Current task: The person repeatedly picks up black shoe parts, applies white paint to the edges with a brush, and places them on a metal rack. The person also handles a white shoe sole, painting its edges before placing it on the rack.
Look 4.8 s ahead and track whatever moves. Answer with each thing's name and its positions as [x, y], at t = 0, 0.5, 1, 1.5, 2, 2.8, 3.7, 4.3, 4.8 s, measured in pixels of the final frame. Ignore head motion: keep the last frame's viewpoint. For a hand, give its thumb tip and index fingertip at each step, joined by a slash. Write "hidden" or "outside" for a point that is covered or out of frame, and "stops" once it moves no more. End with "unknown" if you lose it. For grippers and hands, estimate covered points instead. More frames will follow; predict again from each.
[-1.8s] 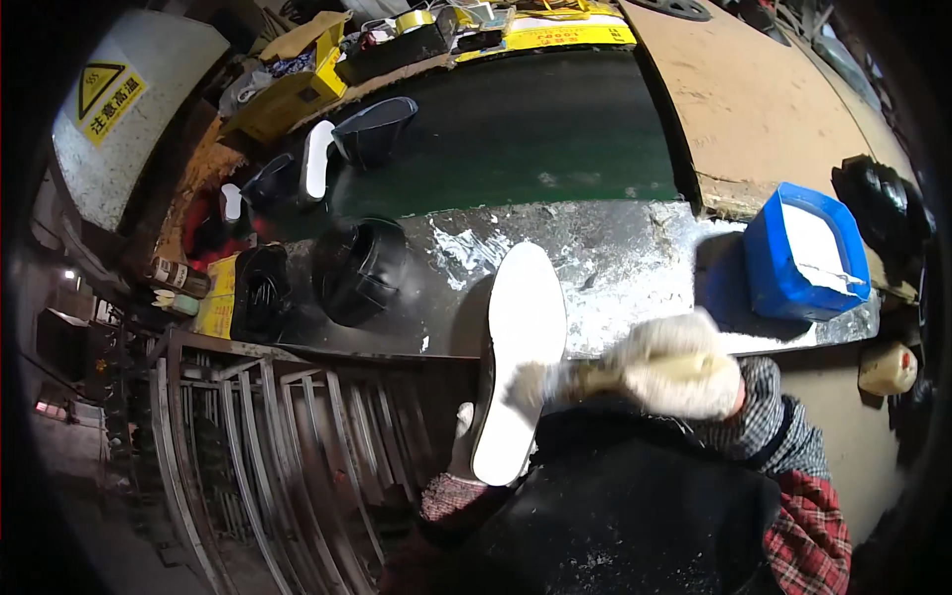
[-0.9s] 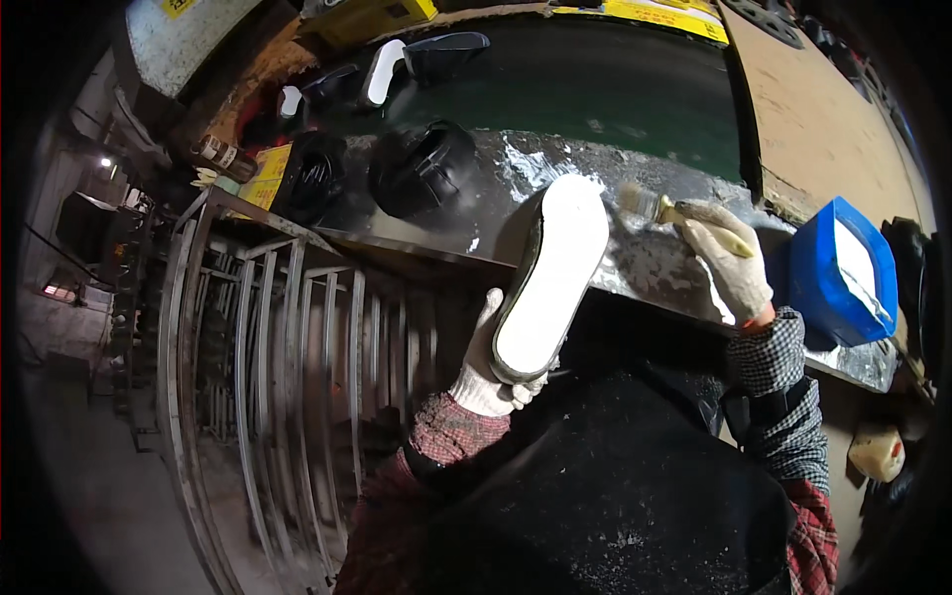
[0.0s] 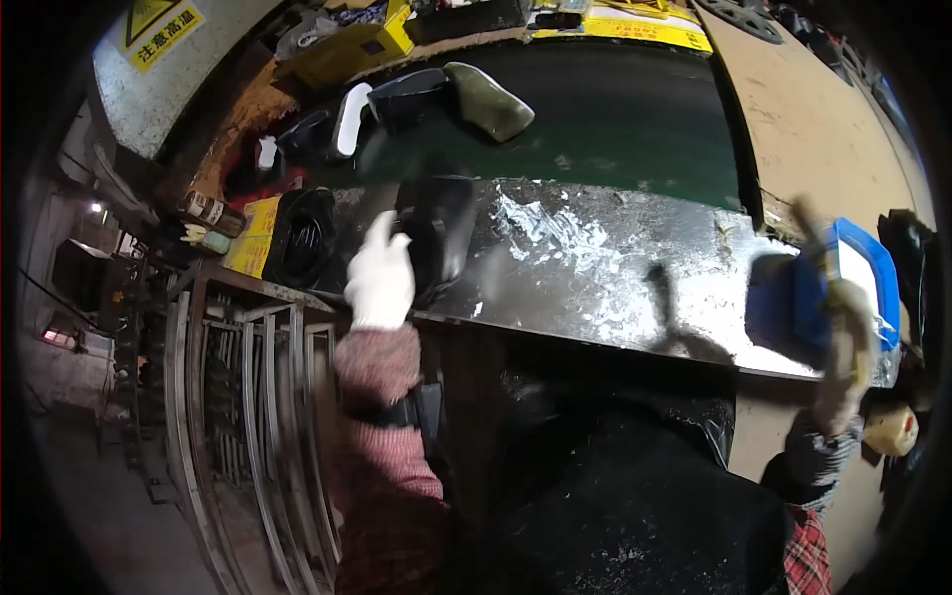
wooden-handled paint brush: [827, 268] [883, 330] [704, 273] [528, 448] [775, 302] [720, 348] [636, 354] [907, 284] [884, 340]
black shoe upper: [431, 238] [544, 310] [526, 311] [571, 259] [545, 280] [440, 97] stops
olive shoe with white sole: hidden hidden hidden hidden hidden hidden [405, 482] [450, 324] [508, 337]
left hand: [408, 241]/[388, 222] [539, 343]/[539, 300] [538, 338]/[545, 333] [544, 317]/[557, 319] [553, 309]/[572, 319] [508, 267]/[536, 263] [400, 486]/[412, 478] [432, 449]/[499, 367] [478, 380]/[566, 407]
right hand: [842, 316]/[841, 286] [892, 343]/[892, 335] [736, 275]/[715, 268] [552, 474]/[541, 417] [779, 316]/[769, 301] [748, 372]/[748, 343] [652, 373]/[668, 336] [921, 285]/[911, 280] [899, 346]/[894, 338]

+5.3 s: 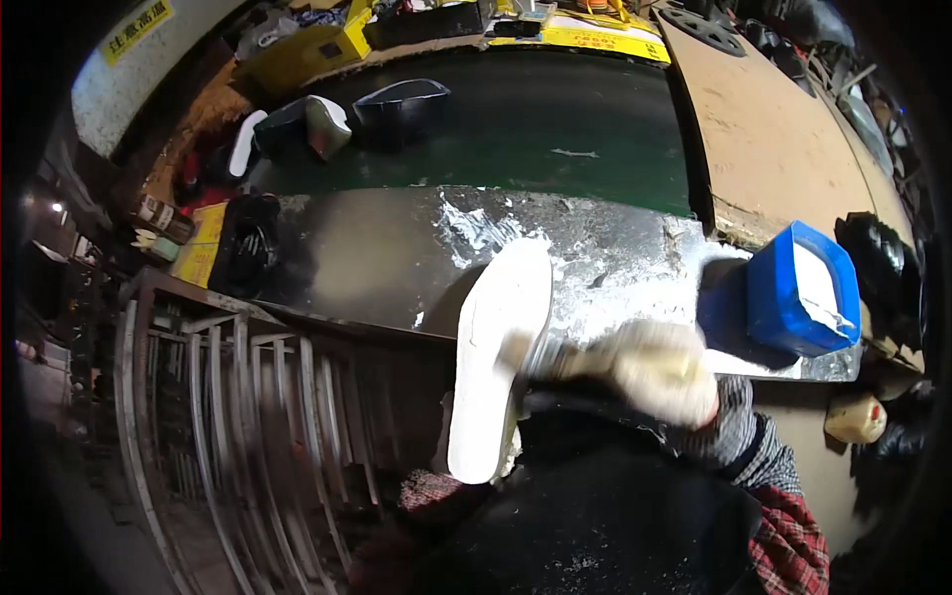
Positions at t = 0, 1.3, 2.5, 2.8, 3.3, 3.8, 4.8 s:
wooden-handled paint brush: [580, 360] [639, 245] hidden [888, 235] [828, 137] [786, 126] [852, 289]
olive shoe with white sole: [498, 360] [529, 360] [366, 109] stops
stack of black shoe uppers: [870, 256] [870, 256] [868, 245] [851, 260] [782, 193] [745, 174] [720, 185]
left hand: [446, 379]/[524, 394] [446, 387]/[506, 387] [475, 293]/[440, 262] [448, 308]/[428, 276] [510, 266]/[483, 233] [728, 222]/[722, 235] [498, 339]/[477, 319]
right hand: [614, 362]/[591, 350] [656, 263]/[649, 237] [891, 235]/[901, 231] [881, 226]/[889, 231] [811, 140]/[814, 132] [770, 159]/[777, 139] [857, 279]/[849, 281]

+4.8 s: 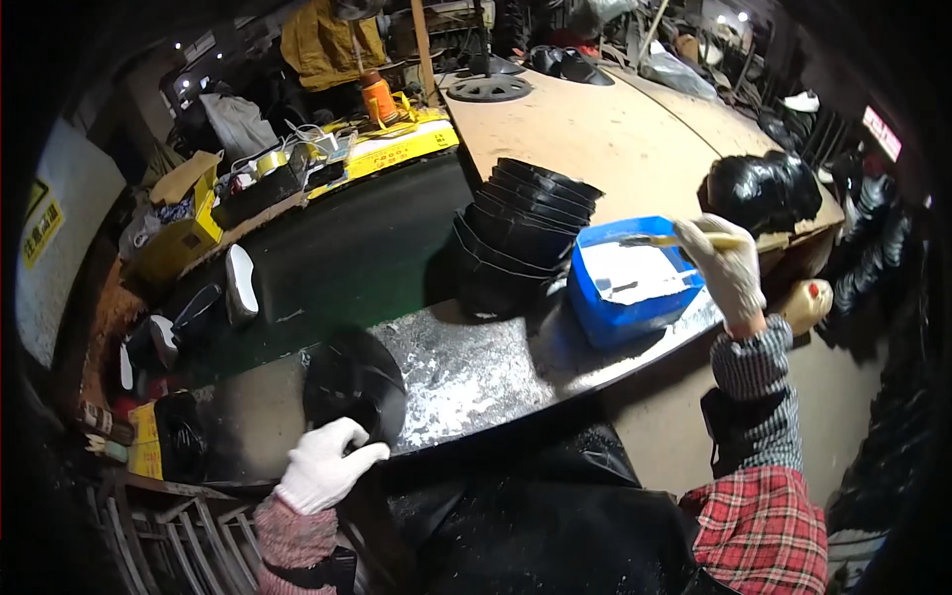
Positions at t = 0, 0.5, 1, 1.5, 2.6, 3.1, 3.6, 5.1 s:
wooden-handled paint brush: [681, 241] [695, 302] [431, 336] [347, 492] [512, 405] [524, 399] [491, 415] [698, 229]
black shoe upper: [354, 390] [351, 397] [354, 440] [378, 390] [360, 447] [308, 361] [209, 325] [209, 325]
left hand: [379, 449]/[359, 441] [322, 409]/[306, 371] [392, 473]/[389, 456] [386, 449]/[392, 431] [374, 468]/[378, 443] [314, 381]/[308, 365] [350, 518]/[365, 505] [328, 559]/[359, 477]
right hand: [680, 230]/[677, 236] [710, 302]/[704, 293] [452, 342]/[440, 325] [372, 507]/[346, 473] [544, 439]/[520, 411] [549, 419]/[537, 394] [531, 417]/[522, 391] [717, 218]/[707, 219]

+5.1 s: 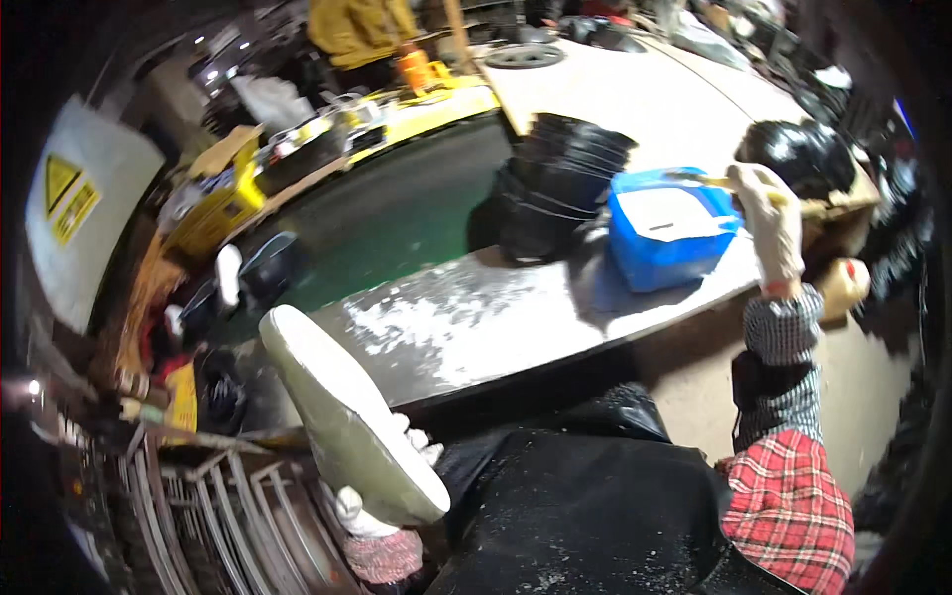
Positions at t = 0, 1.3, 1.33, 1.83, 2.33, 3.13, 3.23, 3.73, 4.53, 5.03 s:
wooden-handled paint brush: [721, 183] [418, 320] [419, 348] [492, 429] [463, 314] [709, 242] [721, 218] [726, 229] [402, 280] [393, 325]
olive shoe with white sole: [354, 416] [452, 401] [447, 402] [436, 396] [434, 417] [285, 246] stops
black shoe upper: hidden hidden hidden hidden hidden hidden hidden [438, 298] [392, 321] [399, 347]
black shoe upper: hidden hidden hidden hidden hidden hidden hidden [370, 342] [276, 368] [275, 356]
left hand: [352, 500]/[390, 420] [408, 439]/[456, 417] [405, 438]/[455, 414] [387, 432]/[430, 409] [386, 448]/[438, 434] [511, 219]/[514, 238] [516, 215]/[517, 240] [315, 346]/[341, 319] [284, 386]/[272, 373] [403, 407]/[416, 387]
right hand: [739, 172]/[730, 174] [422, 316]/[421, 319] [435, 349]/[432, 347] [520, 433]/[504, 416] [490, 335]/[472, 316] [739, 262]/[734, 237] [740, 238]/[736, 217] [737, 225]/[738, 228] [402, 342]/[403, 328] [435, 408]/[417, 401]

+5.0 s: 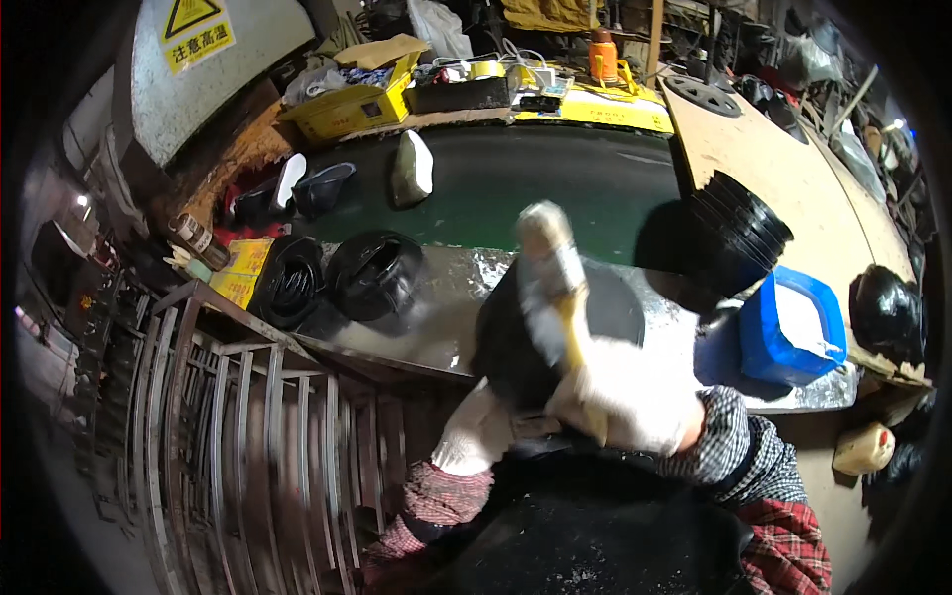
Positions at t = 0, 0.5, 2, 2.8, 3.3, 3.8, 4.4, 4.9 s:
wooden-handled paint brush: [568, 309] [760, 350] [738, 319] [680, 390] [648, 373] [656, 366] [649, 374] [669, 375]
black shoe upper: [553, 330] [526, 379] [504, 348] [388, 179] stops
left hand: [510, 384]/[526, 369] [532, 411]/[527, 367] [524, 367]/[523, 373] [480, 226]/[474, 228] [403, 560]/[402, 558] [344, 591]/outside [366, 543]/[368, 549] [380, 530]/[405, 517]
right hand: [573, 408]/[562, 396] [761, 376]/[760, 337] [750, 347]/[741, 329] [703, 409]/[696, 387] [697, 374]/[686, 355] [701, 375]/[696, 350] [684, 380]/[681, 356] [694, 391]/[692, 370]

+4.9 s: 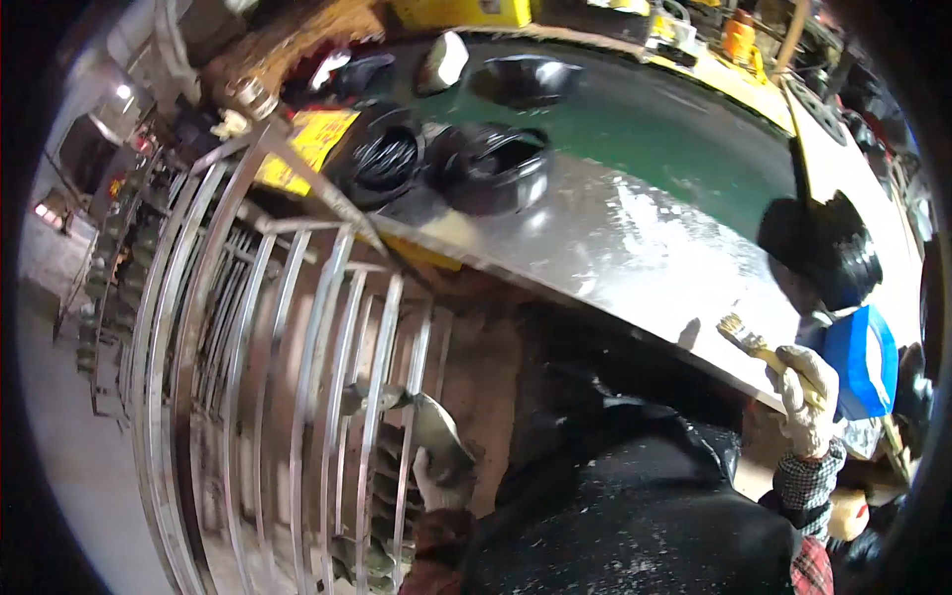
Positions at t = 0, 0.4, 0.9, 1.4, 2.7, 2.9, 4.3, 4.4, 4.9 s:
wooden-handled paint brush: [766, 354] [893, 364] [875, 392] [726, 347] [744, 279] [709, 353] [894, 356] [893, 368] [871, 421]
black shoe upper: [491, 168] [491, 168] [491, 168] [491, 168] [491, 168] [491, 168] [501, 169] [536, 210] [663, 352]
olive shoe with white sole: [437, 439] [554, 312] [597, 333] [598, 349] [608, 341] [606, 329] [580, 77] stops
left hand: [417, 452]/[445, 440] [524, 425]/[582, 334] [564, 350]/[616, 386] [544, 362]/[606, 372] [562, 351]/[618, 363] [556, 333]/[621, 347] [507, 205]/[493, 179] [535, 245]/[534, 226] [651, 391]/[652, 355]
right hand: [785, 376]/[784, 356] [908, 369]/[900, 367] [892, 397]/[885, 392] [750, 339]/[739, 336] [748, 312]/[743, 292] [721, 385]/[719, 367] [893, 381]/[899, 368] [898, 371]/[895, 366] [877, 426]/[876, 425]

